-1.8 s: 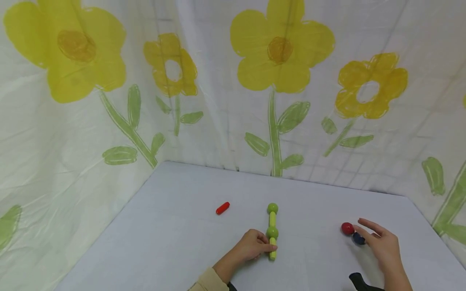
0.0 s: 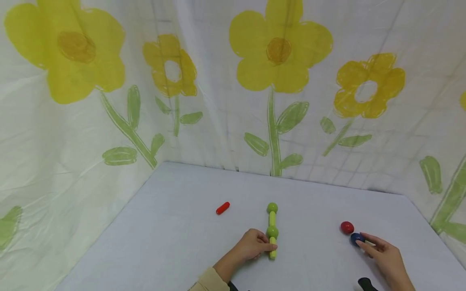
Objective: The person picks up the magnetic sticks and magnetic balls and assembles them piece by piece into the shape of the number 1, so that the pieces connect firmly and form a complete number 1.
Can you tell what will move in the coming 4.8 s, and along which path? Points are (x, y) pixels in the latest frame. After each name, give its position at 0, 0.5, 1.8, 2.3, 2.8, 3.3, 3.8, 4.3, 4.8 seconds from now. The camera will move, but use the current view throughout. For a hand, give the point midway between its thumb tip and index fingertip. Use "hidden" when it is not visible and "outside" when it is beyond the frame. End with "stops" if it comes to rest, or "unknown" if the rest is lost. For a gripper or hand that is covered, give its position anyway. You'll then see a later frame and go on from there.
blue magnetic ball: (358, 239) (357, 240) (350, 251) (340, 250) (326, 250) (312, 252) (295, 255) (283, 262) (275, 265)
right hand: (358, 236) (355, 239) (347, 250) (337, 250) (322, 250) (308, 252) (291, 255) (279, 263) (271, 265)

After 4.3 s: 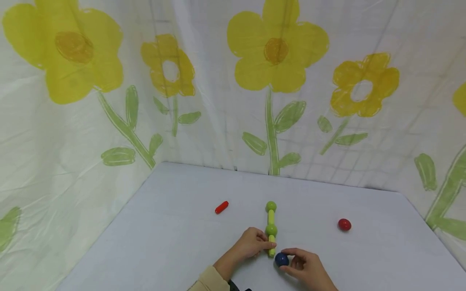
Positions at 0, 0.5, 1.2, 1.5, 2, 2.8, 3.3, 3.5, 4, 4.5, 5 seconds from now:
blue magnetic ball: (282, 259) (275, 262) stops
left hand: (270, 247) (270, 246) (270, 246) (270, 246) (269, 245) (231, 207) (224, 205) (224, 205) (219, 206) stops
right hand: (278, 260) (270, 262) stops

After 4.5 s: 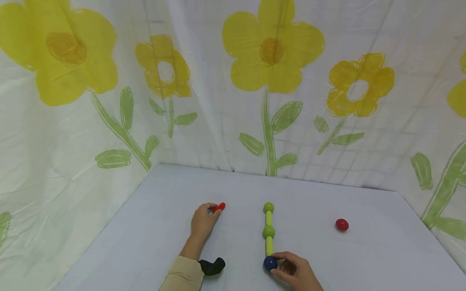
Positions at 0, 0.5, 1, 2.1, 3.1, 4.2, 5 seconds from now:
green magnetic ball-stick-ball assembly: (269, 219) (269, 219) (268, 218) (267, 207) stops
light green magnetic stick: (269, 246) (269, 246) (270, 244) (268, 230) stops
blue magnetic ball: (270, 263) (270, 263) (270, 261) (269, 244) stops
red magnetic stick: (218, 208) (219, 207) (219, 204) (248, 229) (260, 257) (262, 258) (269, 260)
left hand: (215, 209) (216, 210) (216, 207) (246, 232) (258, 259) (260, 258) (266, 259)
right hand: (268, 263) (268, 263) (268, 260) (266, 245) stops

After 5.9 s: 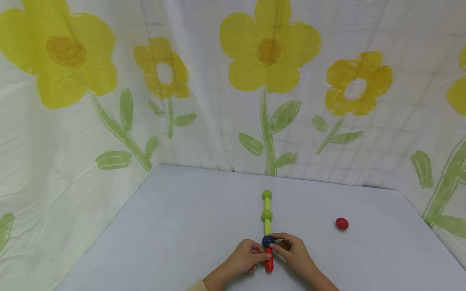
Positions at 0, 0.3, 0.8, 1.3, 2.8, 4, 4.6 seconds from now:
red magnetic ball: (341, 223) (341, 223) (341, 223) (341, 223) (346, 227) (348, 228) (342, 237)
right hand: (266, 241) (266, 241) (268, 238) (287, 226) (345, 225) (348, 228) (343, 236)

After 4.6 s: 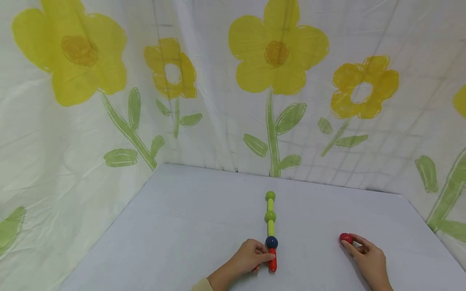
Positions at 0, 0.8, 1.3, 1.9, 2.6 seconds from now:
blue magnetic ball: (271, 242) (271, 242) (272, 237) (272, 231) (271, 231)
red magnetic stick: (272, 259) (272, 258) (273, 254) (273, 247) hidden
red magnetic ball: (346, 239) (329, 249) (315, 254) (295, 258) hidden
left hand: (270, 259) (270, 257) (270, 253) (270, 246) unknown
right hand: (346, 239) (326, 250) (311, 254) (291, 258) unknown

